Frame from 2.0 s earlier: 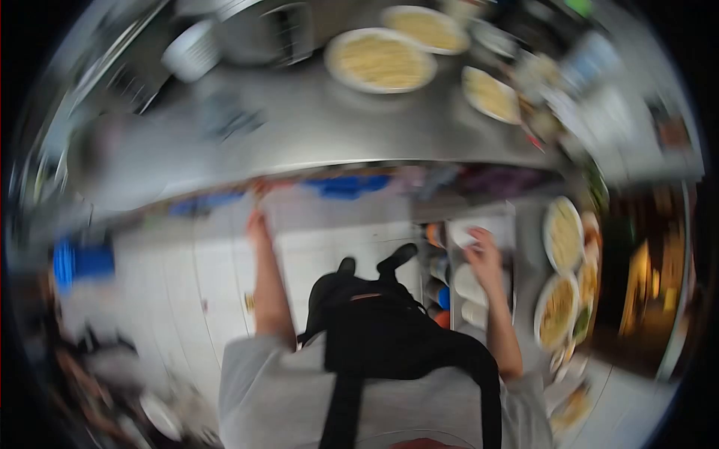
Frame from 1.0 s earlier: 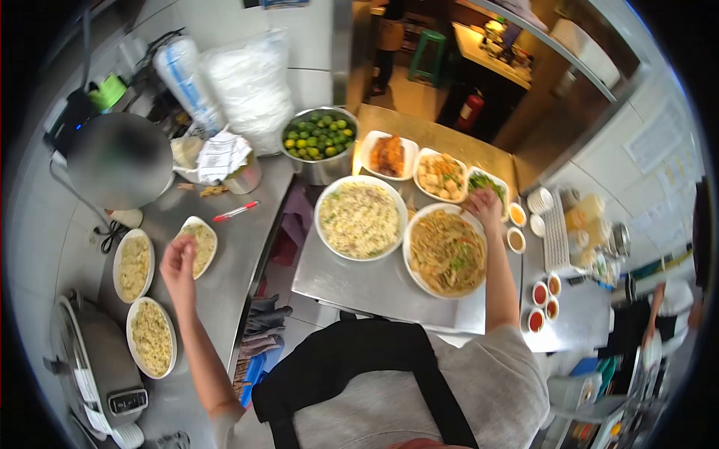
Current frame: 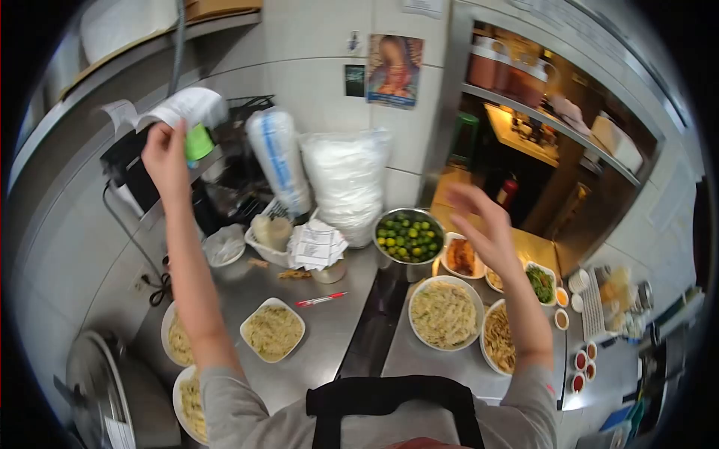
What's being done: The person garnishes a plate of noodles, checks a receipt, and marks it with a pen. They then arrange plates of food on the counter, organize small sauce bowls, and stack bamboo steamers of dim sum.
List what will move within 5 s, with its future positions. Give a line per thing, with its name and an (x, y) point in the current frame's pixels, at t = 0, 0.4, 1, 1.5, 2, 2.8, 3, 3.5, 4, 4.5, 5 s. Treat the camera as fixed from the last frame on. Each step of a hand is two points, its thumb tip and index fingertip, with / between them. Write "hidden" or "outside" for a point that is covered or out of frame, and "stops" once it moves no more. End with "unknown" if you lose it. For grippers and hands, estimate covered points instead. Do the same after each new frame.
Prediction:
printed order slip: (193, 107) (420, 208) (539, 223) (626, 73) hidden hidden hidden hidden hidden hidden hidden
printed order slip: (155, 117) (371, 203) (501, 171) (454, 170) (353, 269) outside hidden hidden hidden hidden hidden
printed order slip: (119, 114) (348, 212) (467, 157) hidden hidden hidden hidden hidden hidden hidden hidden
left hand: (182, 118)/(179, 130) (419, 226)/(412, 199) (488, 160)/(496, 151) (445, 170)/(440, 154) (333, 267)/(336, 251) unknown
right hand: (455, 215)/(455, 184) (445, 195)/(437, 153) (554, 231)/(543, 219) (638, 95)/(633, 78) (612, 53)/(623, 48) outside unknown

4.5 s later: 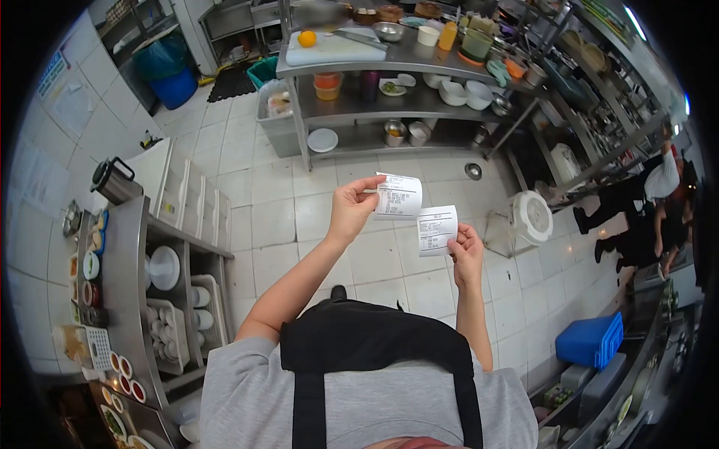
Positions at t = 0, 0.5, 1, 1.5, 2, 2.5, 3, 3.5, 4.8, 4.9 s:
printed order slip: (437, 230) (411, 100) outside outside hidden hidden hidden hidden hidden hidden
printed order slip: (399, 196) (354, 83) (285, 58) (267, 31) (358, 19) (515, 111) (603, 221) hidden hidden hidden
left hand: (378, 192)/(385, 175) (339, 83)/(341, 74) (277, 59)/(278, 55) (260, 32)/(261, 29) (349, 21)/(353, 16) (506, 104)/(518, 105) (601, 210)/(609, 213) (536, 317)/(533, 324) outside outside
right hand: (450, 237)/(453, 222) (424, 103)/(419, 92) outside outside outside (517, 117)/(524, 121) (526, 267)/(531, 278) (415, 306)/(412, 302) outside outside

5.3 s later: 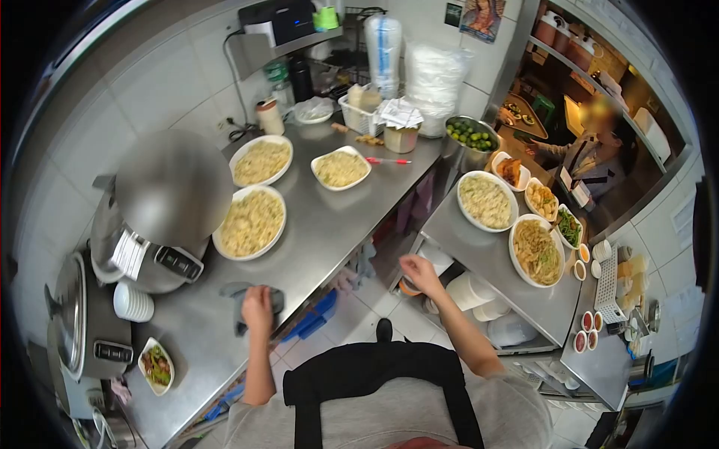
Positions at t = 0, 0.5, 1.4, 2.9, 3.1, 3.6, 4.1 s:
grey-blue wiping cloth: (254, 305) (327, 221) (336, 212) (326, 217) stops
red pen: (388, 161) (386, 158) (374, 145) stops
left hand: (265, 286)/(263, 286) (343, 217)/(341, 202) (343, 208)/(339, 193) (478, 222)/(465, 203) unknown
right hand: (403, 263)/(403, 258) (394, 169)/(393, 163) (435, 216)/(435, 204) unknown

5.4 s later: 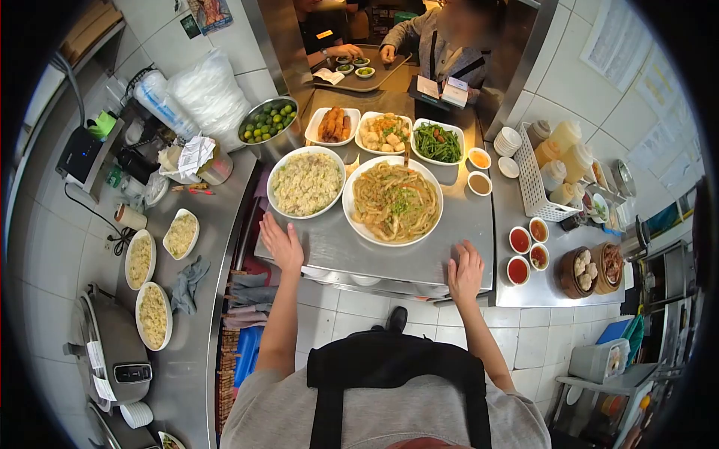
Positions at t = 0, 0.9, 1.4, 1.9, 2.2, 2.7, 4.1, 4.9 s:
bamboo steamer of four siomai: (579, 273) (579, 273) (579, 273) (579, 273) (579, 273) (579, 273) (573, 257) (570, 252)
bamboo steamer of white dumplings with carrot slices: hidden hidden (624, 279) (624, 279) (624, 279) (624, 279) (596, 296) (594, 283)
bamboo steamer of chicken feet: (608, 267) (608, 267) (608, 267) (608, 267) (608, 267) (610, 262) (605, 246) (605, 246)
right hand: (452, 257)/(461, 243) (454, 257)/(464, 245) (453, 261)/(466, 247) (461, 271)/(471, 257) (553, 304)/(561, 294) (603, 285)/(615, 280) (604, 307)/(610, 297) (609, 286)/(612, 278)

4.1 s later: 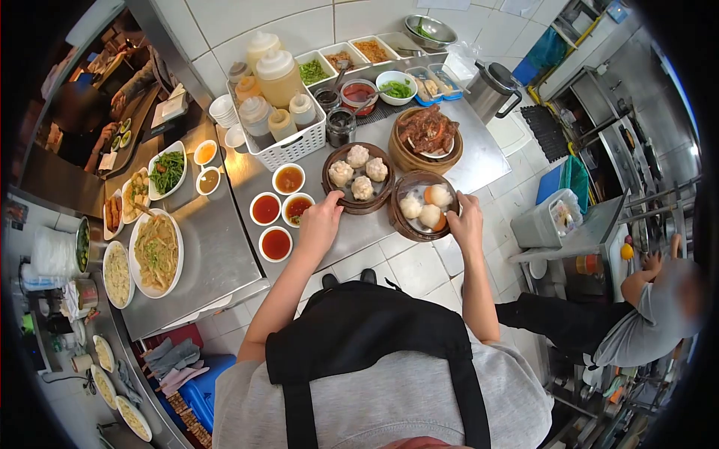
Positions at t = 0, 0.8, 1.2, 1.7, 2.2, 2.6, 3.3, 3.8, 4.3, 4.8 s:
small bowl of red sauce: (265, 209) (265, 209) (265, 209) (264, 205) (251, 169) (239, 168) stops
small bowl of red sauce: (275, 244) (275, 244) (275, 244) (265, 238) (247, 199) stops
small bowl of orange-brown sauce: (289, 180) (289, 180) (289, 180) (289, 180) (289, 180) (289, 180) (294, 184) (249, 217) (212, 217) (208, 214)
small bowl of garnished chili sauce: (298, 210) (298, 210) (298, 210) (298, 210) (298, 210) (297, 210) (308, 216) (283, 246) (225, 247) (222, 244)
bamboo steamer of white dumplings with carrot slices: (425, 205) (416, 188) stops
left hand: (343, 204)/(341, 194) (276, 264)/(243, 239) (251, 226)/(238, 191) (255, 220)/(256, 181) (236, 183)/(241, 148) (217, 181)/(219, 155) (281, 189)/(298, 169) (236, 221)/(246, 202) (204, 221)/(214, 204) (288, 224)/(297, 196)
right hand: (455, 209)/(462, 189) (416, 194)/(416, 179) (290, 270)/(289, 241) (261, 255)/(271, 232) (244, 212)/(250, 196) (278, 223)/(287, 203) (294, 231)/(303, 203) (270, 260)/(272, 231) (220, 261)/(219, 237) (428, 193)/(442, 184)

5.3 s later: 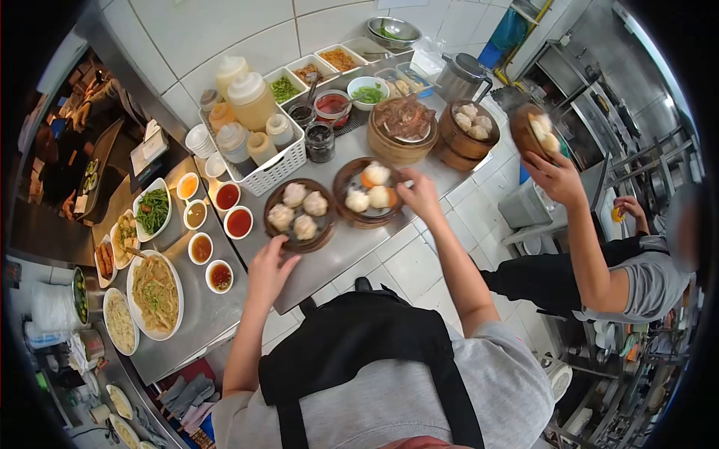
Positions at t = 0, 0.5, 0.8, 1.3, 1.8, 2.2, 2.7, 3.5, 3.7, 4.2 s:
bamboo steamer of four siomai: (300, 214) (287, 224) stops
bamboo steamer of white dumplings with carrot slices: (368, 191) (350, 205) stops
left hand: (298, 256)/(286, 238) (283, 276)/(259, 250) (288, 290)/(267, 273) (285, 311)/(264, 301) (230, 371)/(205, 364) (253, 403)/(236, 397) (284, 412)/(274, 412) (294, 396)/(278, 394) (283, 390)/(267, 384) (268, 381)/(260, 369)
right hand: (401, 182)/(402, 170) (390, 204)/(393, 184) (379, 267)/(367, 239) (355, 292)/(338, 274) (404, 249)/(399, 242) (362, 234)/(362, 221) (348, 228)/(345, 216) (348, 232)/(344, 219) (350, 248)/(347, 233) (345, 314)/(344, 296)

